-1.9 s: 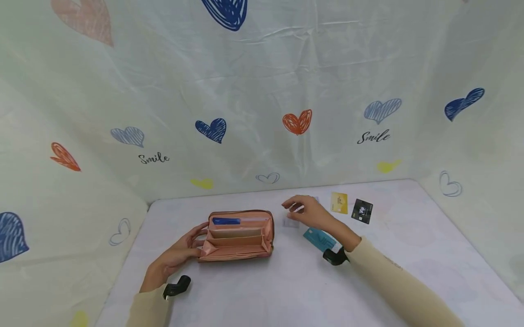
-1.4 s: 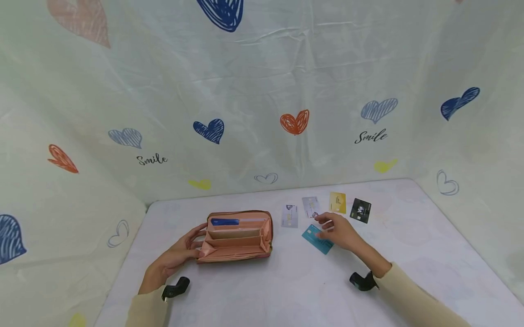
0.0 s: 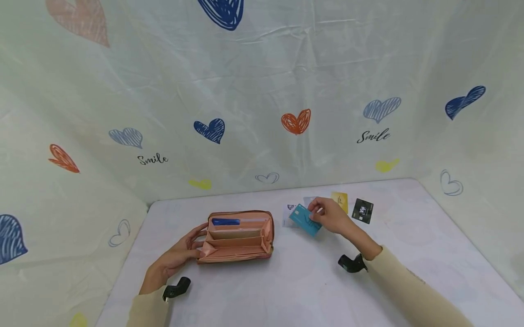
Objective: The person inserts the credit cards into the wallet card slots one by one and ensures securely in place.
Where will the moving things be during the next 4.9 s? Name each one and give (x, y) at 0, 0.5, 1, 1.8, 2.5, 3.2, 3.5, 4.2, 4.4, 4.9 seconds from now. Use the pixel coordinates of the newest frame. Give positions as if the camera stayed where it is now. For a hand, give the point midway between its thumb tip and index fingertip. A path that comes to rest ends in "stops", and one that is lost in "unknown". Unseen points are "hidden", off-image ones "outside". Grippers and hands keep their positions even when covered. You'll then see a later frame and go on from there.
teal credit card: (305, 220) (266, 202) (250, 211) (252, 218) (251, 221) (251, 221) (252, 218) (246, 218) (242, 216) (234, 219)
left hand: (203, 241) (203, 241) (203, 240) (203, 241) (204, 240) (204, 241) (204, 241) (203, 240) (209, 241) (219, 246)
right hand: (307, 216) (269, 200) (251, 208) (250, 217) (251, 221) (259, 221) (270, 235) (271, 228) (270, 219) (266, 216)

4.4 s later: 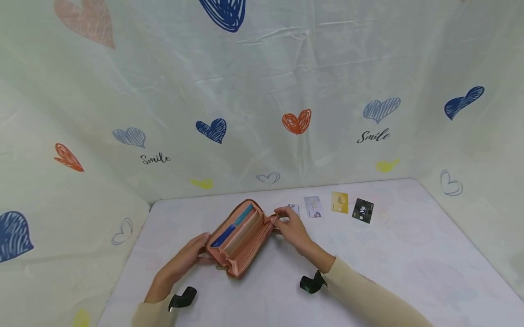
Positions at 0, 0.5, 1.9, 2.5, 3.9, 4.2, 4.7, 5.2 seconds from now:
teal credit card: (243, 215) (236, 218) (225, 248) (226, 253) (228, 258) stops
pale lavender credit card: (293, 211) (293, 211) hidden hidden (288, 210) (285, 212) (271, 192) (232, 204)
left hand: (211, 239) (220, 245) (200, 241) (211, 235) (211, 240) stops
right hand: (271, 218) (267, 215) (268, 218) (261, 216) (289, 214) (289, 216) (276, 193) (235, 202)

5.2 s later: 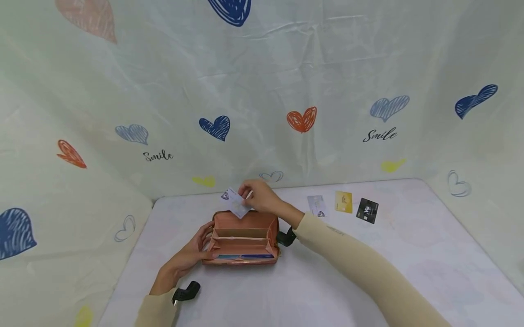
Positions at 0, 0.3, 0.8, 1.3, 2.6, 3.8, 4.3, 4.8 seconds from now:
pale lavender credit card: (235, 203) (232, 205) (232, 212) (230, 215) (231, 219) stops
pale lavender credit card: (317, 206) (317, 206) (317, 206) (317, 206) (317, 206) (311, 204) (308, 202) (274, 197)
right hand: (238, 201) (234, 203) (233, 209) (229, 211) (249, 203) (315, 206) (312, 200) (278, 196)

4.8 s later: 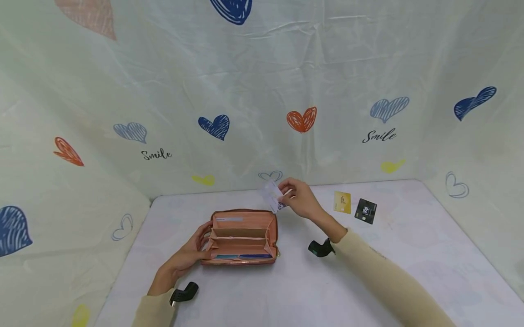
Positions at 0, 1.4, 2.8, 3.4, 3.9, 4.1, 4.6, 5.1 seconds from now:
pale lavender credit card: (273, 197) (257, 213) (256, 217) stops
right hand: (277, 196) (258, 211) (256, 216) (258, 219) (311, 194) (328, 195) (341, 199) (339, 199)

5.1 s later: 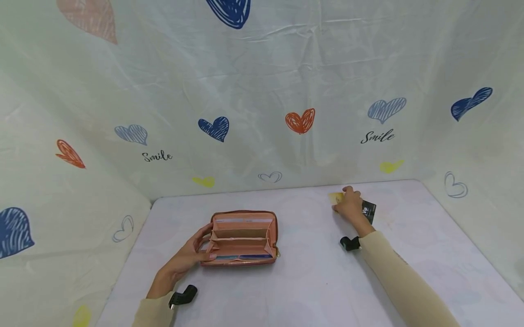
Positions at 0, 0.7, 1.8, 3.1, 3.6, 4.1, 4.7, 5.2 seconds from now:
yellow credit card: (337, 200) (334, 204) (262, 200) (229, 221) (225, 213) (227, 217) stops
right hand: (339, 200) (336, 199) (262, 194) (229, 216) (225, 207) (225, 212) stops

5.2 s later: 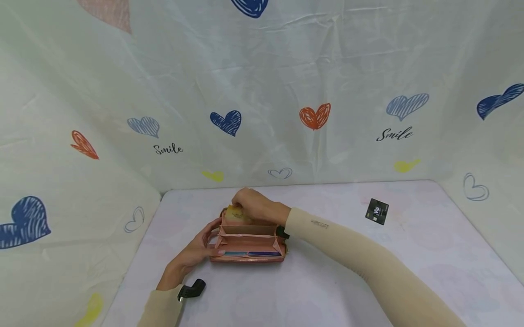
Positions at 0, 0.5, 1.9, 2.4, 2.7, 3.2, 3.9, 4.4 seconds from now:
right hand: (236, 211) (229, 212) (228, 213) (233, 212) (234, 217) (240, 215) (336, 197) (379, 207)

